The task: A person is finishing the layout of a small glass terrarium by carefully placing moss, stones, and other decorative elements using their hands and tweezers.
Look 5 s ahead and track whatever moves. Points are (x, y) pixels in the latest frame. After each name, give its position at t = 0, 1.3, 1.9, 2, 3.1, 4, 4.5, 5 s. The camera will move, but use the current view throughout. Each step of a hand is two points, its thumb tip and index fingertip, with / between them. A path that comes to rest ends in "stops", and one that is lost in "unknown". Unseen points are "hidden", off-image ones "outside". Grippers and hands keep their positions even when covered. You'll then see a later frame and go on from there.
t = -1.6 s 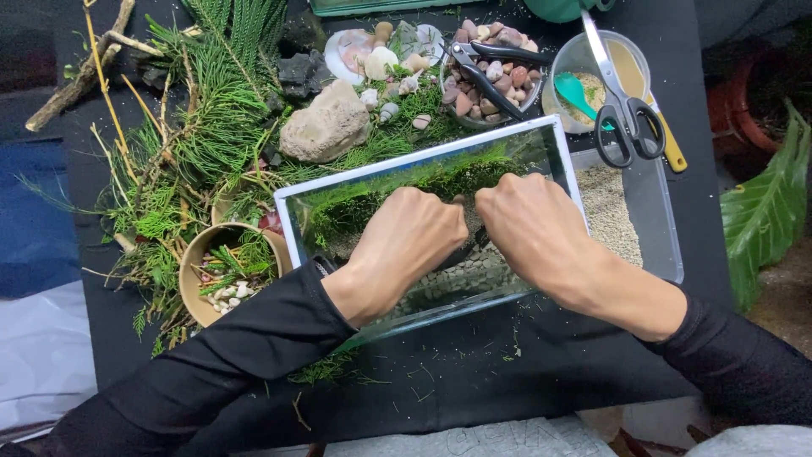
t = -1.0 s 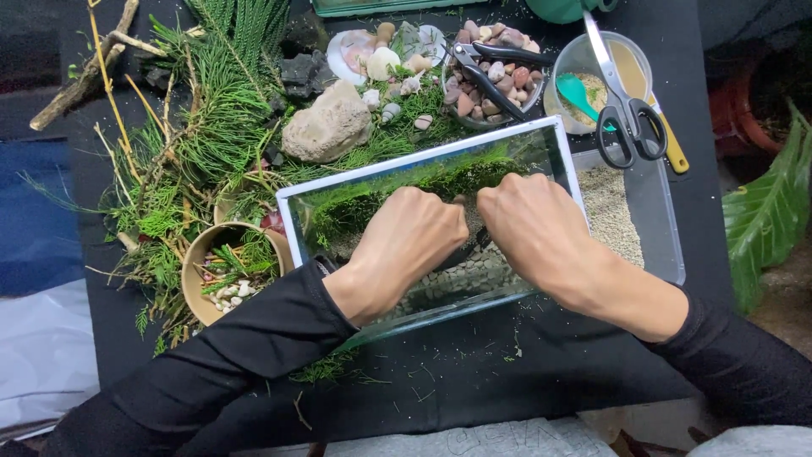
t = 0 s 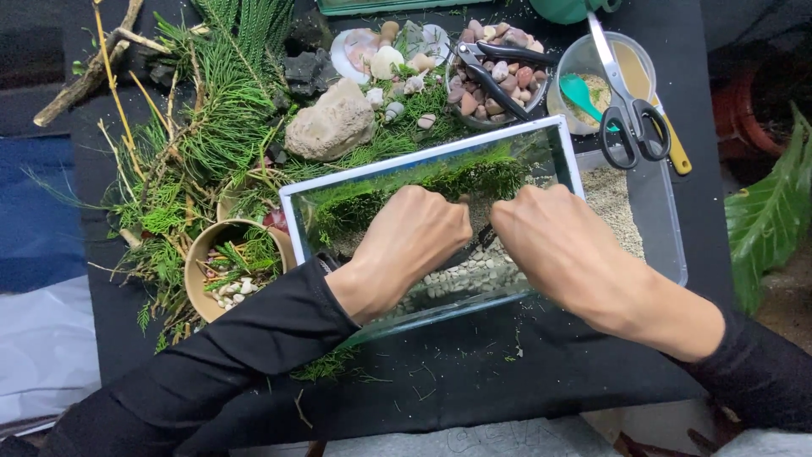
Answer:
curved metal tweezers: hidden (642, 224) (612, 215) (611, 214) (605, 218) (573, 102) (506, 53) (506, 44)
left hand: (428, 218)/(428, 222) (401, 161)/(388, 132) (294, 163)/(273, 159) (290, 161)/(256, 175) (167, 255)/(193, 228) (304, 146)/(309, 128) (398, 121)/(394, 119) (423, 109)/(413, 109)
right hand: (534, 230)/(527, 242) (638, 236)/(643, 232) (612, 227)/(619, 220) (613, 227)/(621, 219) (607, 229)/(614, 221) (577, 116)/(580, 94) (521, 80)/(523, 66) (536, 36)/(546, 40)

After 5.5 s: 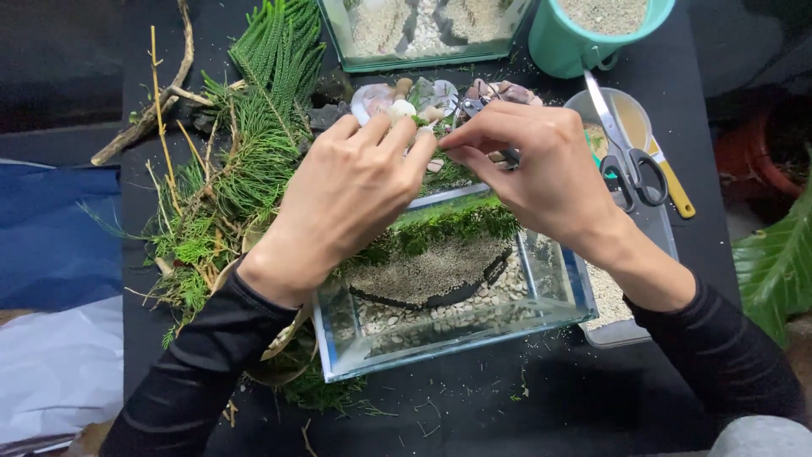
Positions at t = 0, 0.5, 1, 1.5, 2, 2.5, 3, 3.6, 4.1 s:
black-handled scissors: (620, 147) (620, 147) (618, 140) (621, 140) (591, 216) (543, 221) (532, 213) (529, 211) (592, 137)
left hand: (413, 152)/(411, 140) (422, 154)/(415, 143) (410, 152)/(406, 165) (403, 150)/(404, 149) (401, 149)/(402, 152) (401, 152)/(402, 164) (399, 151)/(401, 172) stops
right hand: (449, 152)/(443, 143) (438, 164)/(433, 152) (606, 164)/(645, 132) (624, 175)/(625, 158) (617, 289)/(590, 226) (557, 272)/(539, 231) (541, 263)/(529, 224) (539, 247)/(532, 224) (596, 197)/(597, 156)

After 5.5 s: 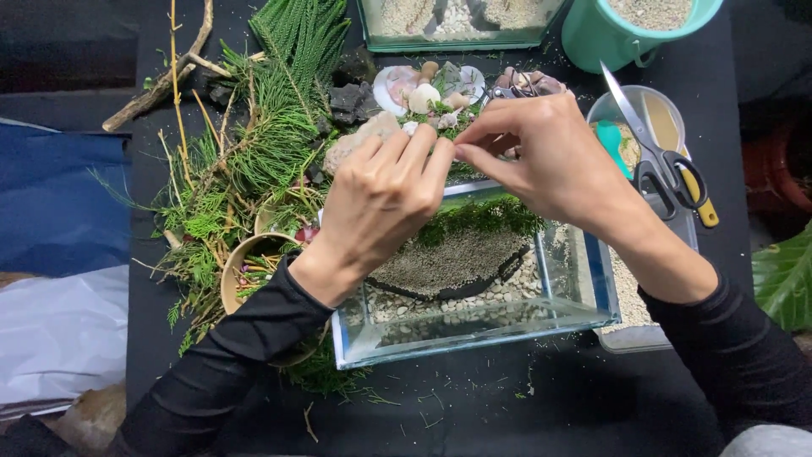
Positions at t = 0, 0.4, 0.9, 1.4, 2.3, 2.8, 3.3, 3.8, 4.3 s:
curved metal tweezers: (527, 86) (527, 86) (527, 86) (527, 86) (527, 86) (527, 86) (527, 86) (527, 86) (534, 102)
left hand: (441, 146)/(434, 149) (444, 144)/(438, 141) (433, 140)/(433, 150) (441, 142)/(438, 137) (441, 142)/(436, 142) (463, 148)/(435, 136) stops
right hand: (454, 154)/(453, 148) (457, 147)/(454, 138) (469, 125)/(467, 125) (456, 153)/(451, 145) (457, 160)/(451, 140) (467, 144)/(459, 120) (459, 171)/(468, 131) (603, 123)/(612, 115) (530, 120)/(536, 94)

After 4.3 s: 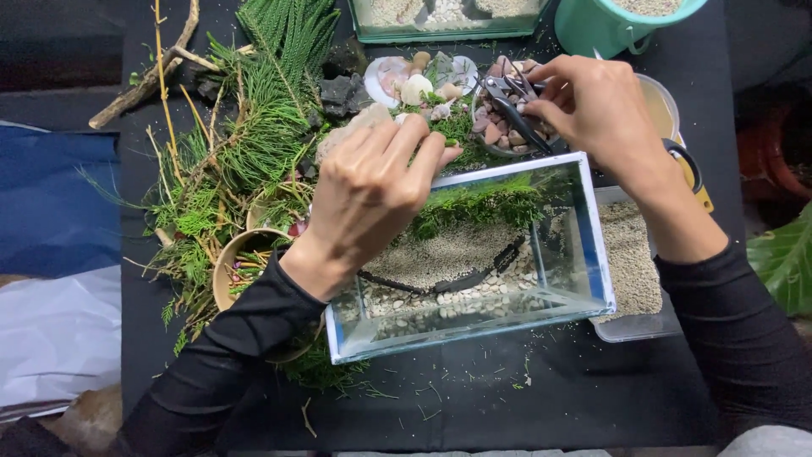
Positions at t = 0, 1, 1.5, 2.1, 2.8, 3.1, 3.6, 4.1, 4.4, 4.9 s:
curved metal tweezers: (525, 91) (478, 183) (461, 175) (510, 267) hidden hidden hidden hidden hidden hidden
small green sprig: hidden (462, 158) (462, 158) (483, 236) hidden hidden hidden hidden hidden hidden
left hand: (454, 145)/(428, 151) (464, 165)/(440, 160) (462, 165)/(442, 157) (468, 191)/(459, 171) (424, 221)/(407, 249) (430, 223)/(412, 245) (419, 219)/(406, 244) (415, 218)/(403, 246) (418, 215)/(408, 243) (414, 216)/(410, 240)
right hand: (524, 111)/(530, 84) (518, 178)/(504, 151) (517, 173)/(502, 150) (528, 267)/(526, 250) (517, 242)/(512, 254) (517, 242)/(517, 257) (528, 245)/(518, 256) (517, 243)/(513, 259) stops

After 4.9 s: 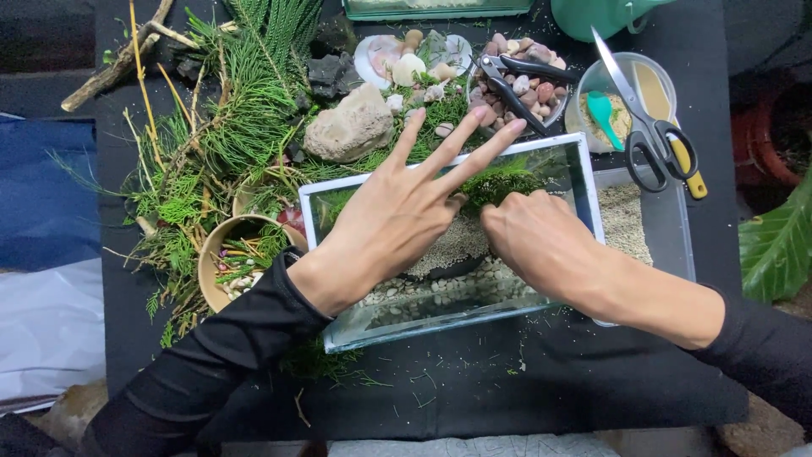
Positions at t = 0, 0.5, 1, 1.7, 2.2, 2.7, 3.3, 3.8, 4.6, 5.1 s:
right hand: (513, 222)/(514, 239) (505, 217)/(512, 239) (520, 225)/(519, 246) (507, 226)/(521, 248) (530, 224)/(522, 245) (519, 221)/(520, 245) (491, 228)/(516, 241) (520, 234)/(523, 246) (517, 223)/(524, 240) (529, 230)/(536, 252)

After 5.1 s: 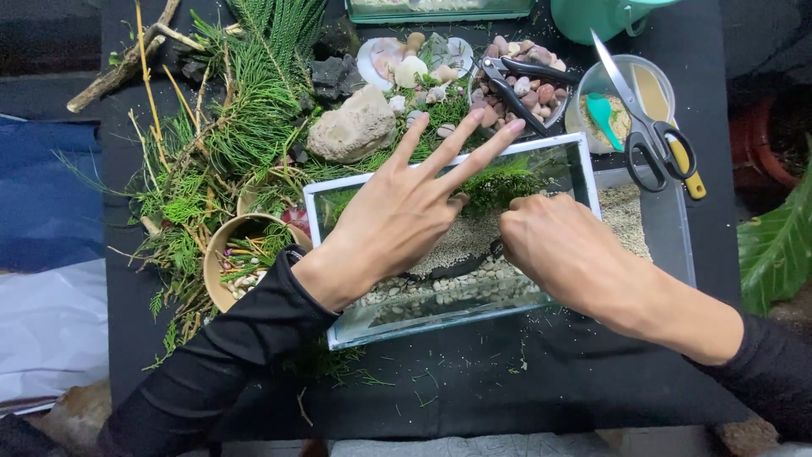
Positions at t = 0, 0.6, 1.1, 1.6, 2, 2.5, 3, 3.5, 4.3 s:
right hand: (531, 231)/(538, 252) (518, 219)/(522, 237) (520, 223)/(523, 243) (518, 226)/(527, 244) (527, 223)/(524, 244) (529, 227)/(526, 244) (531, 221)/(527, 239) (518, 220)/(522, 233) (539, 229)/(535, 248)

